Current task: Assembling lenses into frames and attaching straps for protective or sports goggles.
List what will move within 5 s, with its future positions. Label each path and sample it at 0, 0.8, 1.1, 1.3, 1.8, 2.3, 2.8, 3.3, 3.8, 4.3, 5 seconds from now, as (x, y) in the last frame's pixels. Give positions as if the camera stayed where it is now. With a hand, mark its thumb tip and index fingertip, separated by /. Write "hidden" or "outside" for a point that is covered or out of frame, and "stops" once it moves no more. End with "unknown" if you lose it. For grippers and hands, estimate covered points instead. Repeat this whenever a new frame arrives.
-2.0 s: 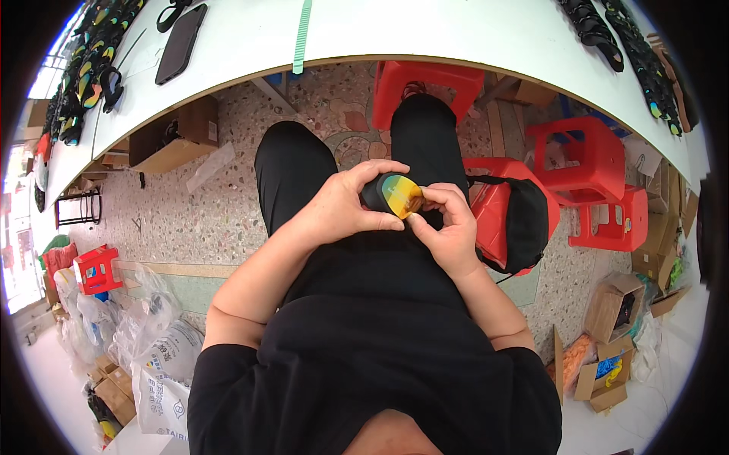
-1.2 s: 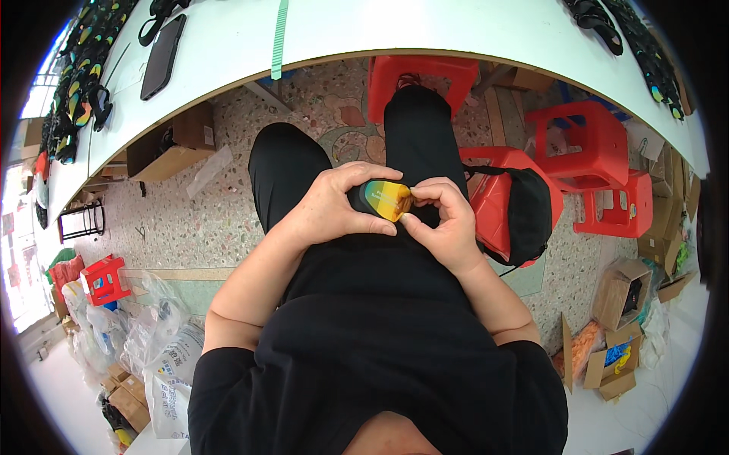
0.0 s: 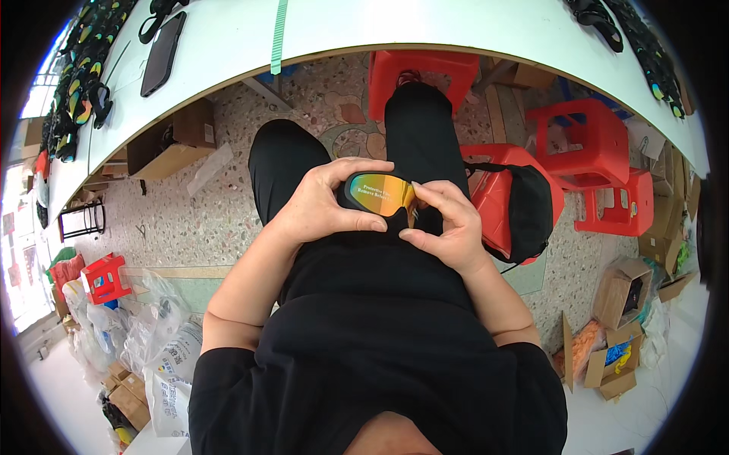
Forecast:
black goggles with mirrored rainbow lens: (390, 196) (384, 191) (390, 181) (389, 183) (389, 187) (385, 193) (376, 200) (378, 206) (370, 194) (368, 200) (376, 197)
left hand: (382, 231)/(385, 169) (384, 224)/(383, 165) (349, 172)/(355, 142) (346, 169)/(356, 144) (351, 180)/(359, 152) (363, 201)/(367, 154) (372, 234)/(375, 174) (367, 239)/(377, 177) (367, 218)/(363, 162) (361, 222)/(362, 172) (365, 203)/(361, 171)
right hand: (403, 235)/(412, 185) (398, 235)/(409, 177) (400, 218)/(418, 169) (398, 221)/(414, 170) (400, 221)/(414, 170) (397, 227)/(410, 176) (396, 238)/(409, 186) (412, 196)/(400, 179) (392, 221)/(391, 174) (385, 232)/(389, 185) (439, 176)/(405, 177)

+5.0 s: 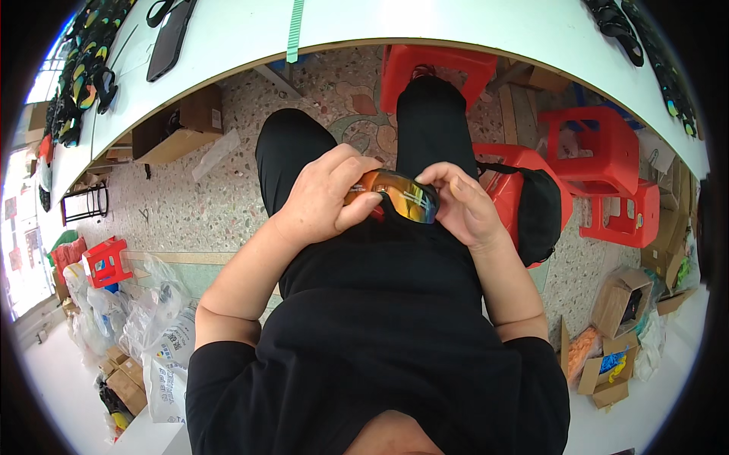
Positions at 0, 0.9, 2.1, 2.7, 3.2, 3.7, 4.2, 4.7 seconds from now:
black goggles with mirrored rainbow lens: (390, 195) (386, 185) (386, 161) (402, 174) (409, 181) (406, 181) (404, 200) (400, 193)
left hand: (378, 200)/(375, 167) (365, 184)/(360, 162) (385, 172)/(361, 154) (398, 189)/(375, 160) (419, 210)/(384, 164) (405, 197)/(381, 162) (396, 211)/(384, 187) (394, 191)/(386, 172)
right hand: (455, 177)/(420, 175) (452, 188)/(428, 176) (408, 215)/(421, 157) (433, 181)/(426, 183) (410, 193)/(414, 175) (406, 195)/(405, 191) (416, 229)/(415, 175) (398, 209)/(408, 173)

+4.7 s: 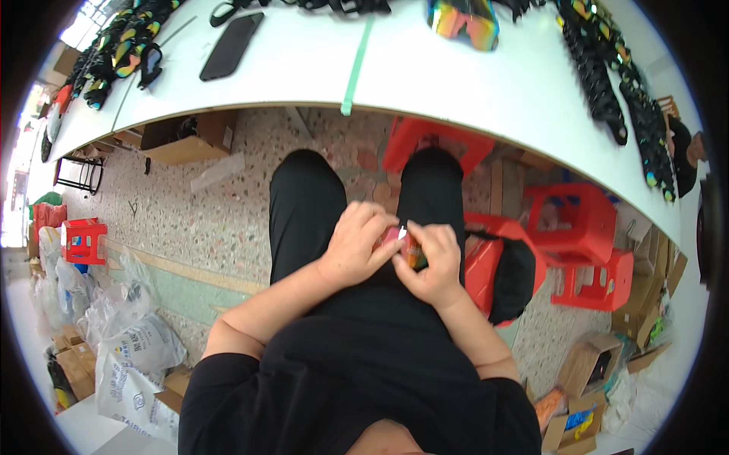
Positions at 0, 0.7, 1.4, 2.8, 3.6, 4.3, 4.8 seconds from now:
black goggles with mirrored rainbow lens: (402, 243) (376, 211) (338, 209) (297, 229) (399, 200) (408, 215) (407, 215)
thin black goggle rim: hidden hidden hidden (410, 202) (441, 214) (426, 224) (417, 207)
left hand: (397, 240)/(394, 223) (370, 218)/(380, 204) (355, 213)/(360, 203) (334, 258)/(341, 224) (424, 227)/(425, 208) (424, 242)/(427, 221) (414, 238)/(422, 208)
right hand: (397, 257)/(413, 227) (381, 229)/(401, 200) (399, 36)/(395, 27) (418, 183)/(414, 175) (462, 226)/(466, 207) (433, 238)/(437, 222) (442, 238)/(443, 231)

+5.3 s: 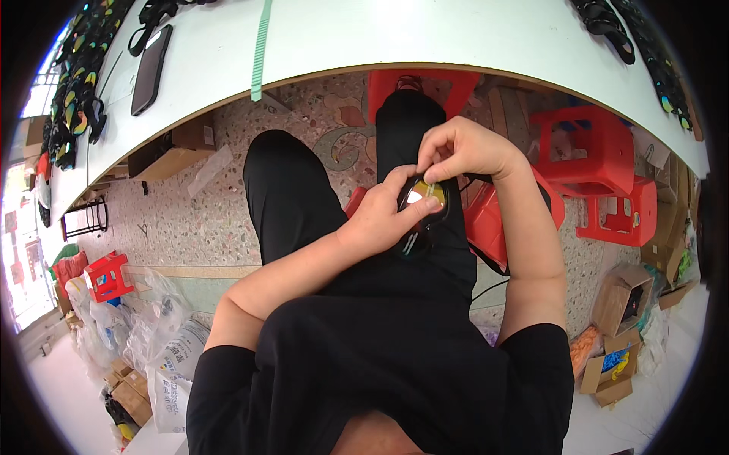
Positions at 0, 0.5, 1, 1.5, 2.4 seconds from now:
left hand: (436, 206)/(416, 169) (421, 197)/(418, 171) (418, 200)/(422, 182) (413, 193)/(411, 167) (411, 194)/(407, 193)
right hand: (429, 182)/(425, 171) (440, 208)/(450, 194) (438, 216)/(443, 202) (433, 207)/(435, 187) (437, 205)/(436, 192)

